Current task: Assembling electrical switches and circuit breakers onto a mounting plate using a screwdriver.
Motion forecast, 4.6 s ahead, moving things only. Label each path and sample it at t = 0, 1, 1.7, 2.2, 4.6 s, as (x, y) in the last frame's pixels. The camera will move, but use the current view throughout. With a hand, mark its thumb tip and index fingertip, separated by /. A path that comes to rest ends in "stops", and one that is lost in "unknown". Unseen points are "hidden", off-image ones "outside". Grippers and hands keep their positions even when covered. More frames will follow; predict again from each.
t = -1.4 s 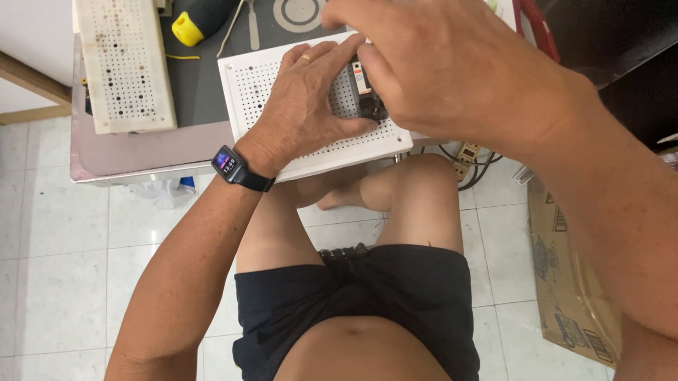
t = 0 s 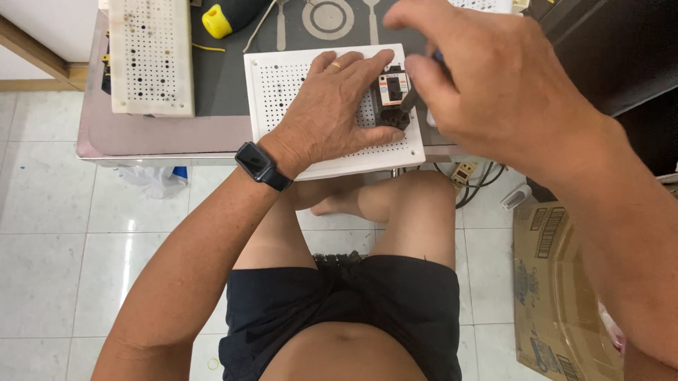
dark screwdriver with blue handle: (423, 76) (437, 58) (459, 42) (464, 54) (396, 37)
left hand: (400, 137)/(389, 55) (398, 131)/(387, 49) (400, 146)/(404, 49) (404, 145)/(408, 50) (388, 140)/(379, 49)
right hand: (424, 54)/(395, 25) (427, 63)/(399, 22) (456, 22)/outside (469, 29)/(465, 4) outside

